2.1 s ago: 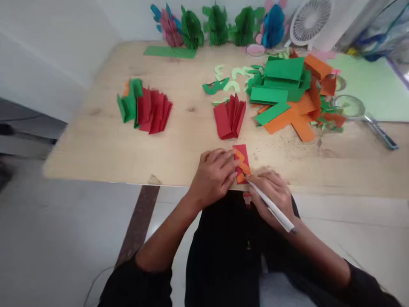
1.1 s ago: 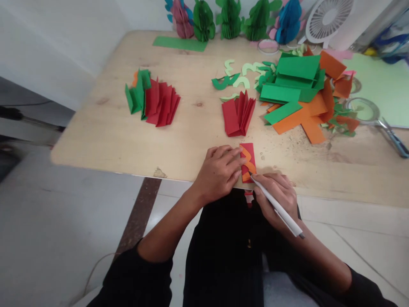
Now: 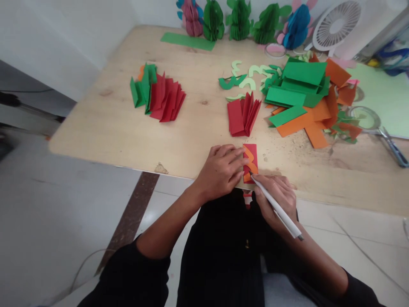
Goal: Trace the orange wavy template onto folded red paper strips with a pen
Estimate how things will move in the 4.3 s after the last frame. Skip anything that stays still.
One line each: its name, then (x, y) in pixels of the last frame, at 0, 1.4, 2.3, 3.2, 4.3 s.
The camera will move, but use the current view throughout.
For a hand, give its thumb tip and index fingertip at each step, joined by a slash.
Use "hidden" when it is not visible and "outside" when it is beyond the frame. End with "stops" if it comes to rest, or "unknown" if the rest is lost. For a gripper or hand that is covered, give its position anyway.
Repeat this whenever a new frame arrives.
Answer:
white pen: (277, 207) (273, 207) (303, 201) (285, 194) (285, 195)
right hand: (258, 187)/(253, 179) (255, 186)/(250, 177) (274, 185)/(269, 178) (255, 182)/(254, 187) (256, 183)/(256, 187)

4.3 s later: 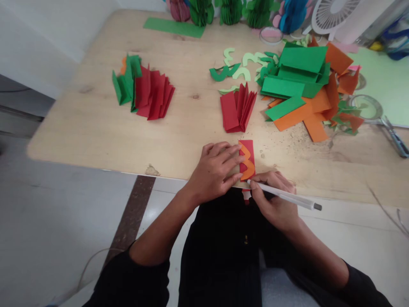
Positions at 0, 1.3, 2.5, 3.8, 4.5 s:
white pen: (284, 194) (293, 191) (293, 191) (280, 202) (293, 205)
right hand: (253, 182)/(253, 186) (264, 176)/(263, 180) (265, 172)/(263, 175) (251, 186)/(250, 189) (262, 183)/(259, 181)

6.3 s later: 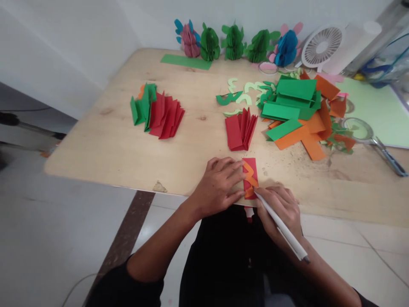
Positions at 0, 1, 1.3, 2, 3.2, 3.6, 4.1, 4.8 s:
white pen: (281, 225) (278, 197) (278, 198) (283, 202) (288, 202) (287, 202) (284, 203) (280, 203)
right hand: (259, 200)/(254, 192) (251, 184)/(249, 185) (253, 185)/(250, 186) (257, 187)/(255, 188) (259, 189)/(257, 192) (258, 189)/(257, 194) (255, 190)/(255, 195) (253, 191)/(252, 197)

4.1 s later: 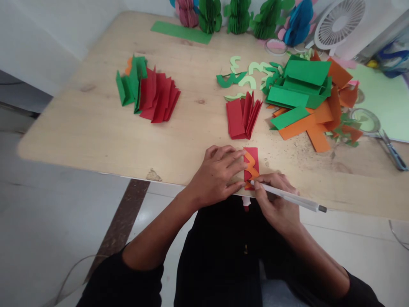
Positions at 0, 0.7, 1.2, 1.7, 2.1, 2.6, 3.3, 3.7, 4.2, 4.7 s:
white pen: (288, 196) (284, 196) (293, 189) (278, 188) (278, 187) (280, 175) (276, 170) (276, 172) (280, 177) (283, 181)
left hand: (246, 184)/(247, 169) (244, 184)/(246, 169) (245, 185)/(247, 170) (241, 186)/(248, 165) (238, 184)/(244, 169) stops
right hand: (257, 182)/(257, 186) (255, 183)/(254, 188) (263, 175)/(259, 172) (255, 172)/(250, 165) (256, 170)/(251, 165) (256, 162)/(252, 160) (251, 159)/(248, 158) (252, 159)/(248, 158) (255, 164)/(252, 163) (257, 167)/(253, 166)

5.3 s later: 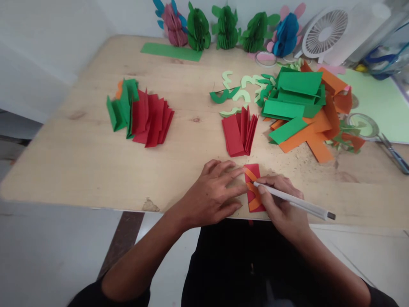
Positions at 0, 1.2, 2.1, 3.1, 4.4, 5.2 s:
white pen: (293, 200) (292, 199) (297, 199) (289, 221) (312, 224) (316, 228)
orange wavy template: (252, 188) (253, 188) (253, 188) (254, 193) (285, 195) (288, 195)
folded red paper strip: (254, 188) (254, 187) (255, 187) (261, 192) (259, 189) (252, 191)
left hand: (240, 204)/(248, 191) (240, 204)/(247, 191) (241, 204)/(248, 192) (245, 180)/(248, 178) (260, 209)/(258, 205) (221, 211)/(223, 198)
right hand: (261, 187)/(257, 187) (261, 186)/(258, 187) (264, 184)/(259, 181) (274, 199)/(267, 188) (297, 200)/(293, 190) (301, 202)/(295, 193)

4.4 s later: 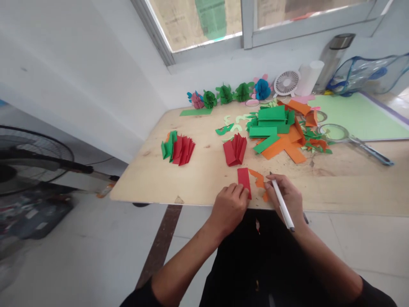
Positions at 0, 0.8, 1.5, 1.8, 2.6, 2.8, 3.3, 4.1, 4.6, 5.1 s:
white pen: (282, 202) (282, 203) (281, 204) (281, 205) (281, 204) (282, 204) (273, 196) (271, 198) (263, 202) (257, 207)
orange wavy template: (259, 182) (260, 182) (259, 183) (259, 183) (259, 183) (259, 182) (252, 178) (249, 180) (242, 185) (241, 185)
folded red paper strip: (244, 182) (236, 181) (207, 176) (191, 151) stops
folded red paper strip: (229, 153) (229, 153) (229, 153) (229, 153) (220, 160) (220, 171) (243, 184) stops
left hand: (247, 199)/(247, 196) (216, 194)/(217, 186) (197, 183)/(202, 181) (199, 161)/(201, 157) (213, 165)/(215, 168) (213, 176)/(214, 180) (236, 190)/(231, 190) (238, 196)/(243, 191) stops
right hand: (267, 184)/(267, 180) (266, 183)/(268, 181) (265, 185)/(266, 181) (265, 185)/(266, 181) (266, 186)/(265, 182) (265, 186)/(266, 181) (257, 179)/(257, 176) (254, 179)/(254, 177) (250, 188)/(248, 184) (249, 193)/(242, 186)

